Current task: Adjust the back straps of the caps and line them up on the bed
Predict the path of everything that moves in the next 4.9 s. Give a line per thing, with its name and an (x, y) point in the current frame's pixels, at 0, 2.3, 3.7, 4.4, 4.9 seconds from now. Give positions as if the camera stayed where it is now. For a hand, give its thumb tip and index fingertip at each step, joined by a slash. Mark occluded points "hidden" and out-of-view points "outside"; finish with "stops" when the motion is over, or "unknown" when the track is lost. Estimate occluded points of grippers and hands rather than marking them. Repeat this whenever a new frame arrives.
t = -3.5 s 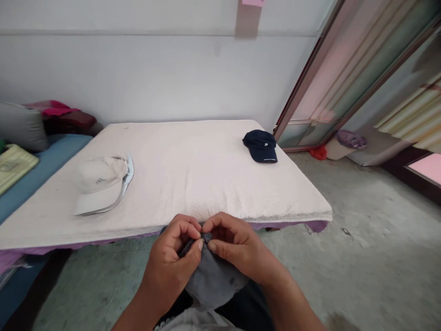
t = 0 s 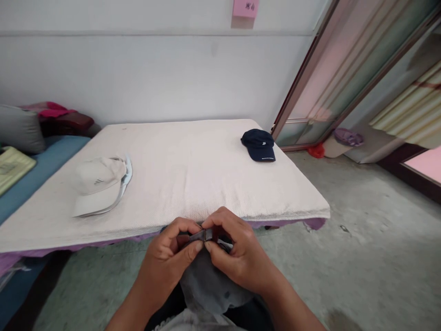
gray baseball cap: (212, 280) (167, 228) (229, 147) stops
beige baseball cap: (99, 186) (99, 186) (99, 186) (94, 185) (79, 182)
left hand: (202, 240)/(201, 232) (147, 188)/(151, 187) (161, 209)/(162, 213) (85, 211)/(84, 217) (71, 206)/(67, 209)
right hand: (212, 244)/(203, 230) (218, 237)/(215, 233) unknown

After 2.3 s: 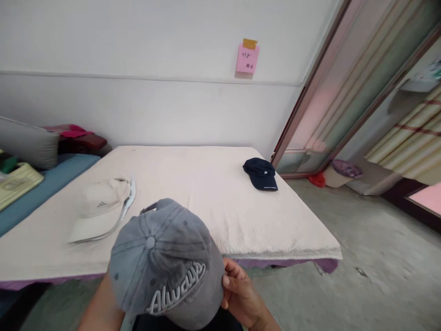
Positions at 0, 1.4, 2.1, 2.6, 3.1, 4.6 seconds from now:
gray baseball cap: (167, 262) (233, 174) stops
beige baseball cap: (99, 209) (99, 209) (99, 207) (86, 204) (147, 219) outside
left hand: (152, 216)/(156, 215) (162, 238)/(162, 242) (82, 235)/(80, 241) (71, 229)/(67, 232) (135, 271)/(131, 268) (160, 309)/(168, 290)

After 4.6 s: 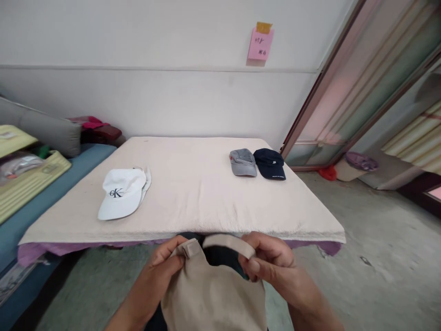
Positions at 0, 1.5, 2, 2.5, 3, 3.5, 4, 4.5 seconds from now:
beige baseball cap: (212, 292) (202, 303) stops
left hand: (188, 255)/(192, 245) (191, 250)/(189, 247) (192, 246)/(189, 244) (197, 250)/(196, 251) (199, 252)/(196, 259) (204, 259)/(200, 262) (202, 259)/(197, 261) (203, 258)/(199, 257)
right hand: (252, 263)/(245, 262) (212, 255)/(217, 270) (208, 257)/(215, 270) (213, 262)/(219, 272) (215, 265)/(223, 274) (211, 263)/(203, 246) (214, 253)/(206, 246) (210, 256)/(200, 247)

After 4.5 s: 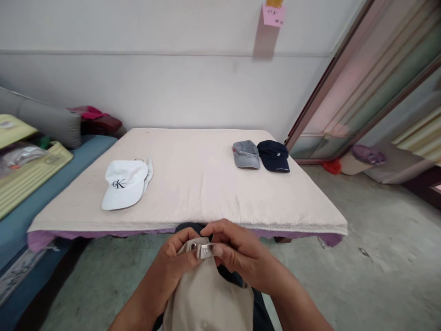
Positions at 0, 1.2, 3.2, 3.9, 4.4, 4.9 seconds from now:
beige baseball cap: (209, 292) (211, 291) (217, 294) (217, 296) (218, 294) (215, 279)
left hand: (207, 248)/(203, 246) (204, 250)/(194, 255) (205, 255)/(195, 257) (213, 264)/(206, 263) (209, 252)/(203, 259) unknown
right hand: (214, 246)/(204, 237) (211, 250)/(220, 258) (215, 245)/(216, 245) (212, 250)/(215, 247) (217, 238)/(216, 239) (231, 233)/(217, 234)

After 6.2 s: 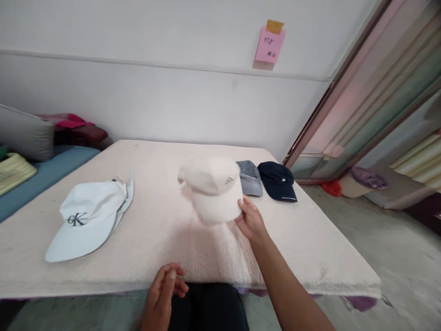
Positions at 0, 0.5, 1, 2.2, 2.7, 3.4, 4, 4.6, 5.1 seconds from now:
beige baseball cap: (212, 188) (217, 176) stops
white CK logo cap: (86, 218) (86, 218) (86, 218) (78, 218) (92, 227) outside outside hidden hidden
right hand: (238, 199)/(235, 194) (231, 183)/(230, 184) (219, 219)/(220, 217) (219, 219)/(218, 217) (209, 241)/(206, 243) outside/(233, 305) outside unknown

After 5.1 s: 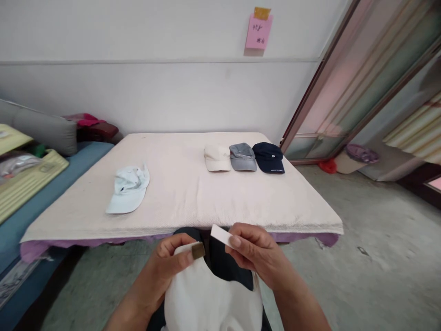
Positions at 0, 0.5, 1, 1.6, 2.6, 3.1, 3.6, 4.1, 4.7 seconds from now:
white CK logo cap: (212, 294) (207, 295) stops
left hand: (197, 251)/(197, 248) (193, 246)/(190, 247) (190, 245)/(189, 246) (193, 245)/(192, 247) (194, 250)/(195, 250) (193, 249)/(192, 247) (193, 245)/(192, 249) (199, 255)/(200, 246) (191, 256)/(191, 246)
right hand: (230, 235)/(231, 252) (217, 245)/(220, 262) (213, 249)/(216, 260) (212, 252)/(212, 262) (209, 249)/(213, 260) (208, 247)/(207, 253) (203, 245)/(202, 244) (199, 249)/(194, 243) (214, 246)/(215, 252)

